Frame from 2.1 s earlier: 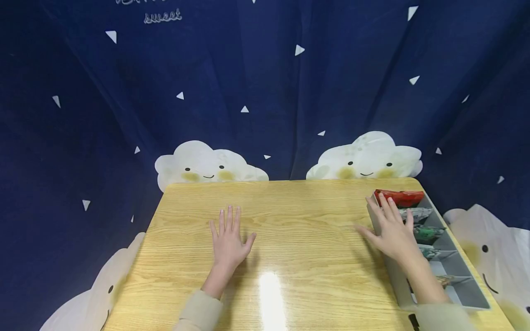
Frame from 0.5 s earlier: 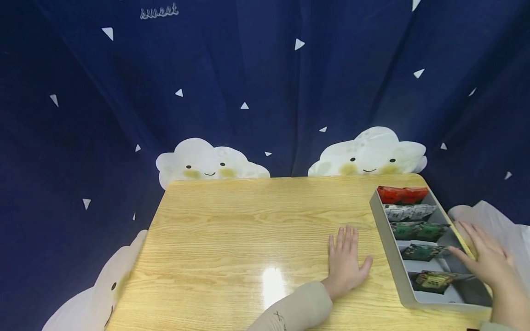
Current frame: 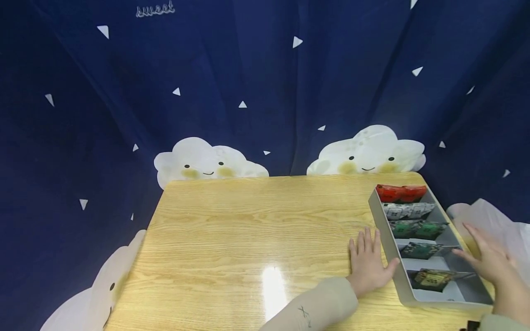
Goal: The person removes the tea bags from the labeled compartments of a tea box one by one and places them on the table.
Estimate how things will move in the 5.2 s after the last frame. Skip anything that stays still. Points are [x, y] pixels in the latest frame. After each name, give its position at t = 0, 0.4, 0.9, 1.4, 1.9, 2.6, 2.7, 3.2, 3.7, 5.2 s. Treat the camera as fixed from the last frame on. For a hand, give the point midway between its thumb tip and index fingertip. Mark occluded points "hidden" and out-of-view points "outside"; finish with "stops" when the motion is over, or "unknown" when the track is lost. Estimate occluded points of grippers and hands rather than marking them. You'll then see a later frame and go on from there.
gray divided tea box: [422, 244] [422, 244] [423, 243] [418, 242] [411, 243] [397, 243] [395, 243] [386, 244] [375, 246] [359, 250]
yellow-label tea bag: [432, 279] [432, 279] [433, 277] [426, 276] [418, 278] [405, 279] [403, 278] [391, 281] [380, 283] [363, 288]
teal-label tea bag: [420, 250] [420, 250] [420, 249] [414, 248] [407, 249] [395, 250] [392, 250] [382, 252] [371, 254] [356, 259]
green-label tea bag: [404, 229] [404, 229] [404, 228] [400, 228] [393, 229] [381, 230] [378, 230] [369, 232] [358, 233] [343, 237]
green-label tea bag: [429, 230] [429, 230] [429, 228] [425, 228] [418, 230] [406, 230] [403, 230] [395, 232] [384, 233] [368, 237]
left hand: [389, 242] [396, 243] [399, 245] [395, 245] [387, 243] unknown
right hand: [459, 233] [457, 235] [452, 236] [448, 235] [442, 237] [431, 238] [430, 239] [419, 240] [408, 241] [391, 244]

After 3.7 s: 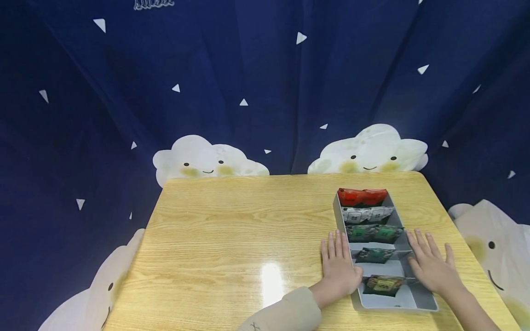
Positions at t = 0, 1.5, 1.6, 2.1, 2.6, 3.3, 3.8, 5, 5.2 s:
gray divided tea box: [378, 248] [362, 252] stops
yellow-label tea bag: [384, 286] [366, 291] [366, 291] [365, 293] [364, 294] [368, 294] [368, 294] [373, 293] [374, 290]
teal-label tea bag: [374, 256] [358, 261] stops
green-label tea bag: [360, 234] [345, 238] stops
green-label tea bag: [386, 234] [370, 238] stops
left hand: [353, 248] [336, 254] [336, 254] [335, 256] [333, 258] [351, 257] [377, 286] [372, 286] [371, 282]
right hand: [410, 243] [393, 246] [393, 246] stops

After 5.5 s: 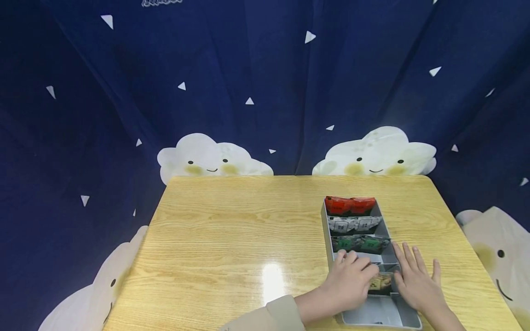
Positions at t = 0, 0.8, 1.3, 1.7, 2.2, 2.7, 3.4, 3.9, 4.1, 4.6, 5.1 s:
yellow-label tea bag: [378, 283] [319, 231] [309, 231] [311, 231] [314, 232] [316, 232] [316, 231] stops
left hand: [375, 275] [320, 223] [311, 220] [311, 220] [310, 221] [313, 222] [313, 219] [321, 215] [332, 215] [366, 249] [372, 259]

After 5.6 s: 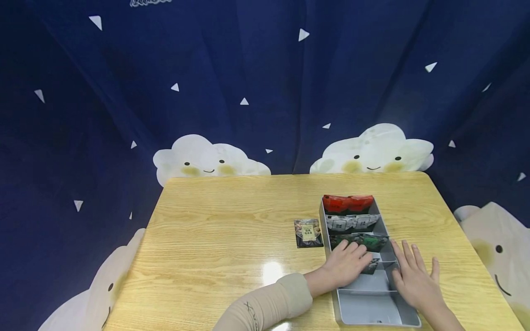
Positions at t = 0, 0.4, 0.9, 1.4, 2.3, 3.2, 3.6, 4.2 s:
teal-label tea bag: [370, 267] [372, 264] [372, 253] [344, 238] [282, 234] [287, 233] stops
left hand: [369, 259] [369, 260] [368, 248] [339, 230] [285, 222] stops

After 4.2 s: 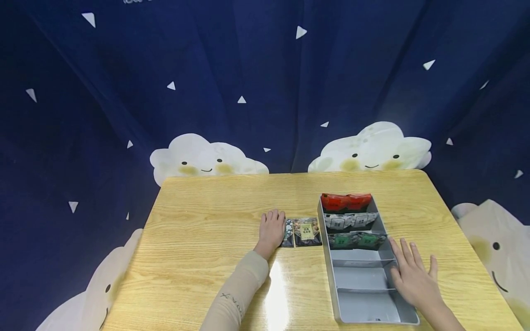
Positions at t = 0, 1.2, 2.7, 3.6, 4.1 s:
green-label tea bag: [342, 241] [342, 241] [354, 243] [321, 218] [279, 217]
left hand: [287, 219] [348, 234] [352, 235] [316, 212] [274, 212]

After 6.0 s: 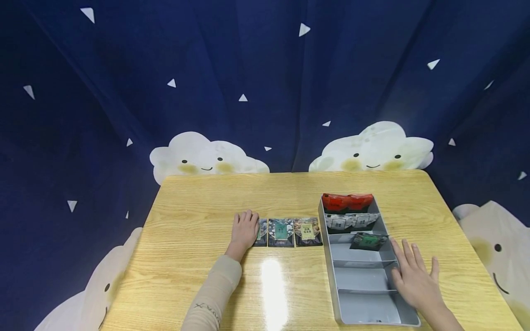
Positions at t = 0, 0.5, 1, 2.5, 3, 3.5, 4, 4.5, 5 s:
green-label tea bag: [369, 241] [369, 241] [369, 241] [380, 243] [380, 246] [377, 245] [376, 240] [362, 241] [322, 239]
left hand: [260, 219] [260, 218] [296, 217] [378, 242] [377, 240] [374, 237] [372, 234] [356, 232] [317, 230]

